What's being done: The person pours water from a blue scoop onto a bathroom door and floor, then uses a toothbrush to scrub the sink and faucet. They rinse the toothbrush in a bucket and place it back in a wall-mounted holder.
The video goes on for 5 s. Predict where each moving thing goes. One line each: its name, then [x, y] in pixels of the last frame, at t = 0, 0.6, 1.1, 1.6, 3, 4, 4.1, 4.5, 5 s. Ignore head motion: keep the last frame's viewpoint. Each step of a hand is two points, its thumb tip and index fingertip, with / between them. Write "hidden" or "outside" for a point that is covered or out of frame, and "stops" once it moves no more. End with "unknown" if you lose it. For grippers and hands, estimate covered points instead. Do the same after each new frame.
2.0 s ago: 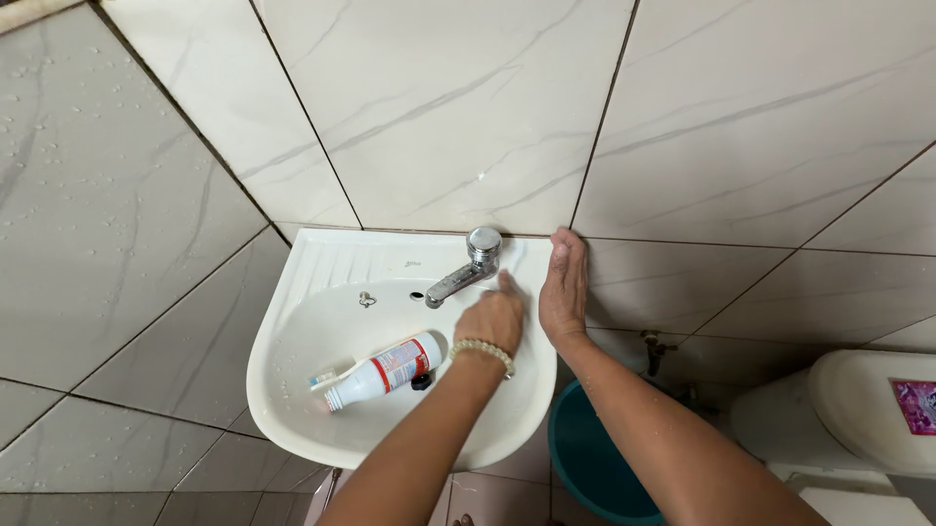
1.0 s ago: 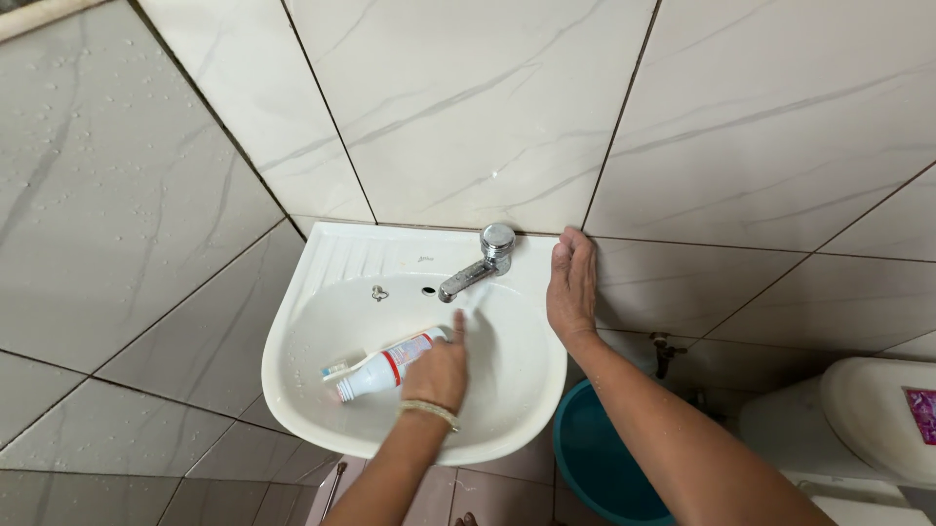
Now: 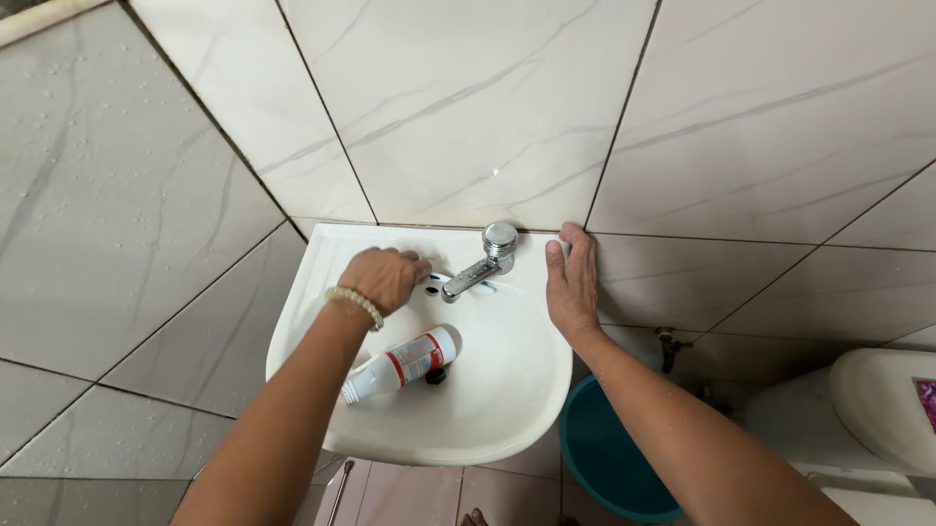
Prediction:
white and blue toothbrush: [446, 279] [443, 280] [444, 270] [428, 285] [443, 356] outside outside outside outside
white bottle with red label: [404, 364] [404, 364] [404, 364] [404, 364] [510, 368] outside outside outside outside
left hand: [421, 272]/[419, 278] [420, 270]/[404, 280] [421, 267]/[404, 269] [415, 280]/[399, 278] [404, 362]/[399, 370] outside outside outside outside
right hand: [551, 241]/[565, 227] [544, 245]/[559, 226] [532, 244]/[547, 225] [524, 248]/[545, 227] [515, 381]/[520, 338] outside outside outside outside

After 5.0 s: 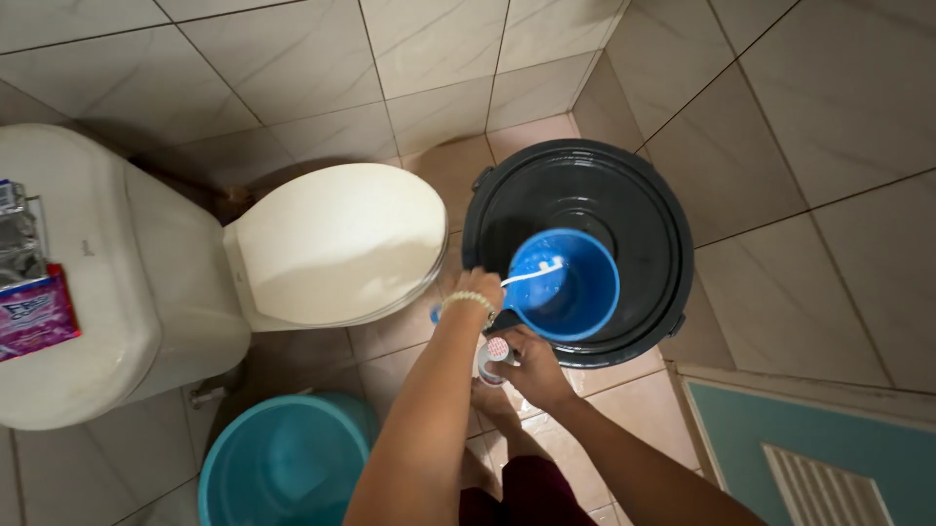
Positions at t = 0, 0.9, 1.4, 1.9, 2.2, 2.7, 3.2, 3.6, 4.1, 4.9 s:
white and blue toothbrush: [525, 276] [321, 452] [355, 494] [384, 466] [344, 446] [455, 293] [629, 30] outside outside outside
white bottle with red label: [494, 361] [467, 384] [458, 385] [454, 387] [469, 368] [608, 249] outside outside outside outside
blue plastic water scoop: [559, 285] [284, 440] [344, 444] [374, 390] [381, 359] [475, 260] [505, 257] [505, 257] hidden hidden
left hand: [499, 286]/[495, 286] [324, 482]/[319, 487] [374, 524]/outside [402, 514]/[387, 521] [368, 485]/[373, 505] [469, 321]/[469, 332] [635, 74]/[621, 88] outside outside outside
right hand: [489, 368]/[489, 341] [465, 404]/[457, 382] [457, 402]/[447, 379] [457, 398]/[437, 371] [463, 382]/[462, 350] [599, 252]/[612, 220] outside outside outside outside

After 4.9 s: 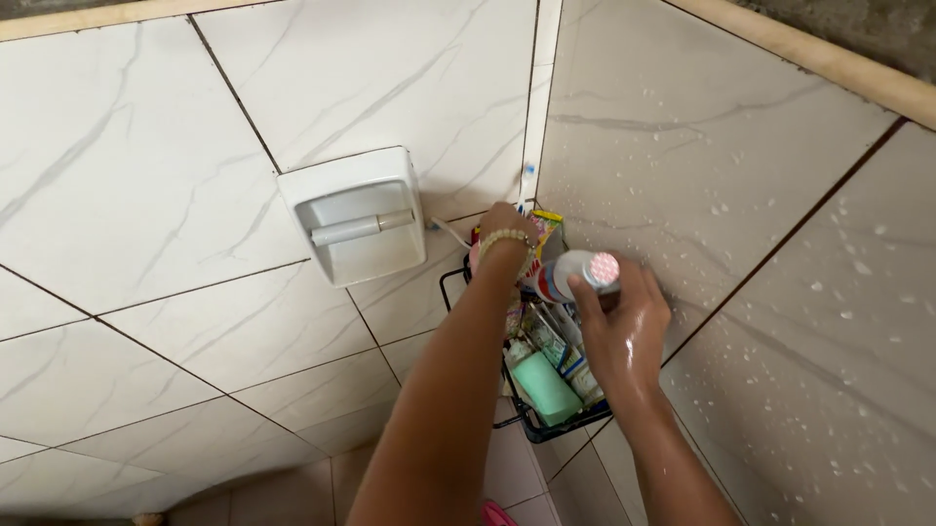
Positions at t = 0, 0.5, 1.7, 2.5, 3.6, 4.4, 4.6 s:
white and blue toothbrush: [524, 196] [531, 198] [497, 92] [453, 132] [464, 209] [444, 218] [448, 212]
white bottle with red label: [569, 276] [578, 294] [516, 258] stops
bunch of colorful detergent sachets: [543, 226] [540, 227] [526, 172] [523, 155] [500, 202] [494, 181] [497, 187]
left hand: [532, 222]/[517, 225] [536, 234]/[513, 225] [506, 141]/[490, 129] [493, 157]/[477, 157] [460, 241]/[453, 235] [437, 262]/[430, 247] [447, 248]/[436, 240]
right hand: [574, 280]/[597, 262] [575, 304]/[596, 278] [516, 264]/[532, 240] [549, 208]/[547, 197] [526, 220]/[529, 199] [534, 174]/[529, 157] [532, 165]/[529, 148]

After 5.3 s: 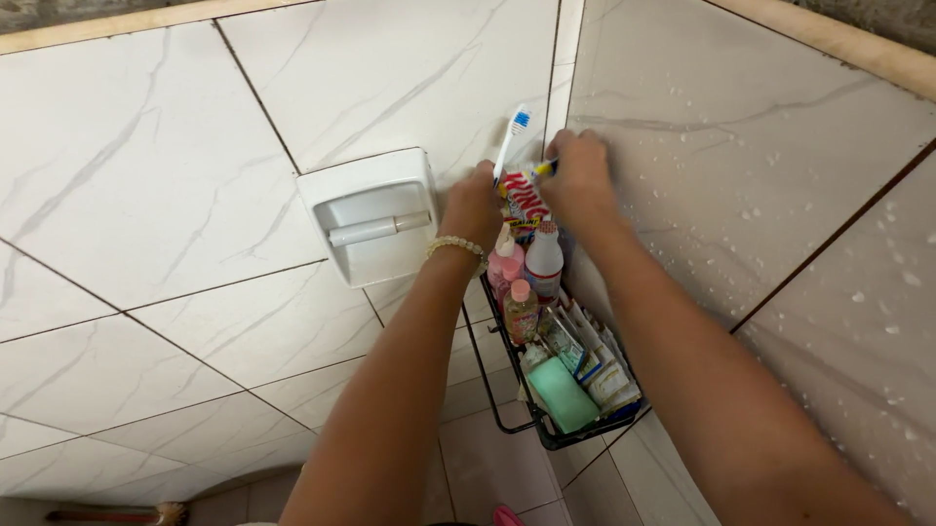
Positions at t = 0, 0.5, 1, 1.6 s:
white and blue toothbrush: [506, 146] [519, 165] [507, 182] [396, 258]
bunch of colorful detergent sachets: [524, 197] [521, 207] [514, 211] [497, 225]
left hand: [496, 194]/[496, 176] [507, 203]/[504, 190] [497, 215]/[491, 202] [398, 296]/[386, 287]
right hand: [548, 179]/[554, 157] [539, 192]/[537, 174] [533, 201]/[526, 176] [433, 304]/[432, 232]

